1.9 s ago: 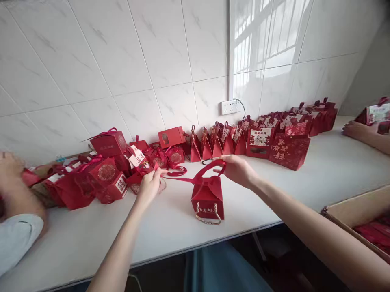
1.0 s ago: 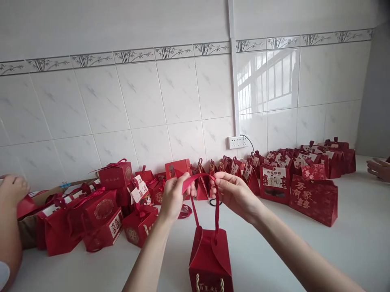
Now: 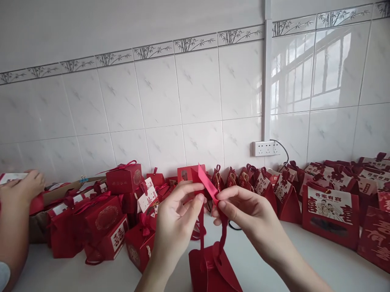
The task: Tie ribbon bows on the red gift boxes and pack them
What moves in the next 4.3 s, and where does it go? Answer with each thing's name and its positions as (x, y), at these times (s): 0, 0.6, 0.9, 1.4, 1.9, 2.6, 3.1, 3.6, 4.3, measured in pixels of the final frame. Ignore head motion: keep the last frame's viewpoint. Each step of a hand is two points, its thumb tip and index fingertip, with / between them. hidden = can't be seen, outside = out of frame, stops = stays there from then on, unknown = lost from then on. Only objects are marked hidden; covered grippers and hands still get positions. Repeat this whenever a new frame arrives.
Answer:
red gift box with gold rope handle: (213, 272) (224, 285) outside outside outside (227, 291) outside outside outside
red satin ribbon: (210, 199) (213, 202) (219, 210) (221, 218) (218, 208) (218, 217) (214, 222) (216, 212) (225, 213)
left hand: (205, 194)/(206, 189) (198, 197)/(198, 177) (211, 194)/(195, 176) (209, 192)/(206, 189) (206, 197)/(198, 193) (208, 209)/(206, 204) (188, 198)/(185, 205) (202, 214)/(206, 179) (221, 215)/(215, 187)
right hand: (217, 203)/(217, 206) (222, 199)/(221, 201) (234, 206)/(233, 201) (236, 205)/(233, 184) (221, 206)/(225, 215) (214, 229)/(226, 229) (222, 212)/(230, 225) (223, 211)/(226, 223) (219, 214)/(229, 221)

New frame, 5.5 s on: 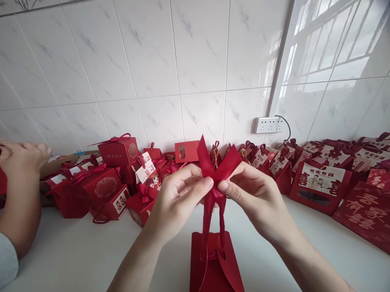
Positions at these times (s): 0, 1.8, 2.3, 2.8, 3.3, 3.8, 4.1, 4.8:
red gift box with gold rope handle: (214, 264) (180, 254) (190, 252) (200, 250) (225, 248) (234, 246) (227, 247) (239, 250)
red satin ribbon: (215, 187) (204, 206) (205, 201) (206, 197) (211, 190) (211, 185) (220, 182) (230, 181)
left hand: (214, 176)/(218, 184) (211, 186)/(206, 192) unknown

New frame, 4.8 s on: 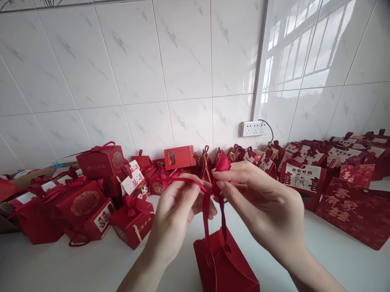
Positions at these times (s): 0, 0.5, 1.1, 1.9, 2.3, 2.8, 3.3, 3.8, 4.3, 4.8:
red gift box with gold rope handle: (224, 263) (206, 272) (209, 276) (207, 281) outside (220, 286) (226, 281) (225, 273) (222, 279) (223, 271)
red satin ribbon: (214, 188) (212, 191) (213, 194) (213, 197) (208, 203) (218, 230) (225, 249) (223, 249) (220, 255) (221, 254)
left hand: (200, 181)/(205, 184) (209, 188)/(216, 197) (212, 193)/(224, 205) (212, 193)/(223, 210) (193, 198)/(202, 202) (171, 225)/(170, 228) (157, 247)/(151, 255) (152, 263)/(146, 261) (200, 247)/(200, 276) (200, 266)/(186, 270)
right hand: (223, 183)/(213, 181) (219, 188)/(208, 185) (227, 177)/(220, 175) (233, 175)/(226, 170) (237, 180)/(233, 176) (288, 211)/(290, 200) (324, 242)/(329, 226) (341, 260)/(339, 244) (239, 232)/(241, 252) (248, 259)/(260, 268)

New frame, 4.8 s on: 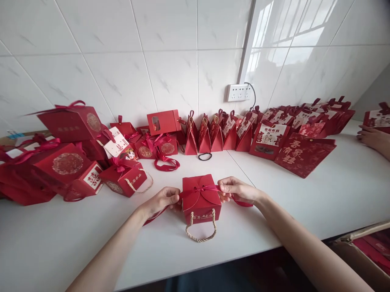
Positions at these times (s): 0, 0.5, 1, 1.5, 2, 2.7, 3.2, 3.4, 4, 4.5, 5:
red satin ribbon: (200, 189) (202, 191) (201, 189) (197, 188) (192, 189) (189, 186) (186, 186) (186, 185) (190, 185) (193, 184) (195, 184)
left hand: (183, 196)/(173, 203) (181, 197)/(170, 205) (181, 203)/(183, 212) (191, 191)/(182, 191) (191, 195)/(185, 197) (185, 187)/(177, 195) (184, 179)/(178, 188) (183, 176)/(185, 184) (189, 176)/(186, 179) (190, 184)/(189, 187) (194, 180)/(195, 193)
right hand: (219, 188)/(227, 195) (224, 190)/(234, 195) (226, 186)/(225, 199) (207, 183)/(210, 189) (196, 181)/(197, 190) (187, 183)/(184, 179) (188, 185)/(184, 190) (187, 186)/(184, 190) (192, 188)/(191, 186) (195, 183)/(198, 181) (195, 182)/(197, 182)

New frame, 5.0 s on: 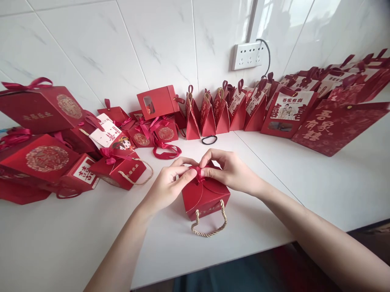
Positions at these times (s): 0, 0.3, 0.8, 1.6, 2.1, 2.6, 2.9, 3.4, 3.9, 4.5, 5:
red gift box with gold rope handle: (205, 195) (203, 195) (203, 194) (203, 194) (200, 196) (197, 204) (196, 199) (203, 192) stops
red satin ribbon: (199, 174) (197, 174) (195, 175) (195, 175) (195, 177) (194, 182) (194, 180) (198, 179) stops
left hand: (198, 170)/(200, 184) (194, 169)/(198, 182) (191, 170)/(201, 176) (191, 170)/(198, 180) (193, 173)/(202, 175) (195, 178)/(197, 184) (193, 176)/(193, 184) (188, 181)/(177, 192) (190, 191)/(176, 203) (192, 180)/(186, 191) (193, 185)/(187, 196)
right hand: (198, 171)/(202, 171) (208, 171)/(201, 176) (202, 179)/(200, 181) (201, 180)/(204, 178) (205, 178)/(200, 180) unknown

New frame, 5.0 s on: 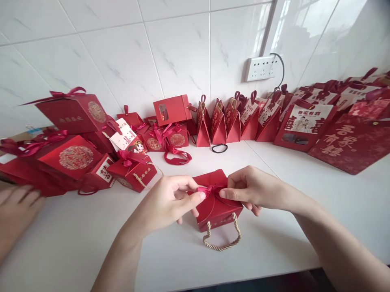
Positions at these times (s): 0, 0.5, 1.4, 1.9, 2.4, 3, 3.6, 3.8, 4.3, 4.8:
red gift box with gold rope handle: (216, 201) (214, 202) (198, 216) (196, 241) (200, 259) (202, 266) (169, 262) (168, 258) (171, 261) (166, 274)
red satin ribbon: (211, 191) (211, 192) (193, 201) (192, 222) (196, 238) (196, 247) (166, 240) (167, 238) (171, 237) (164, 264)
left hand: (206, 194)/(199, 203) (207, 201)/(198, 213) (185, 204)/(180, 212) (172, 221)/(168, 234) (177, 227)/(171, 248) (181, 251)/(171, 237) (105, 259)/(99, 238) (139, 259)/(139, 242) (144, 251)/(138, 237) outside
right hand: (216, 197)/(240, 201) (217, 196)/(240, 210) (202, 197)/(218, 206) (210, 214)/(228, 223) (217, 225)/(235, 240) (211, 214)/(225, 217) (228, 218)/(236, 217) (200, 275)/(204, 237) (207, 270)/(202, 256) outside

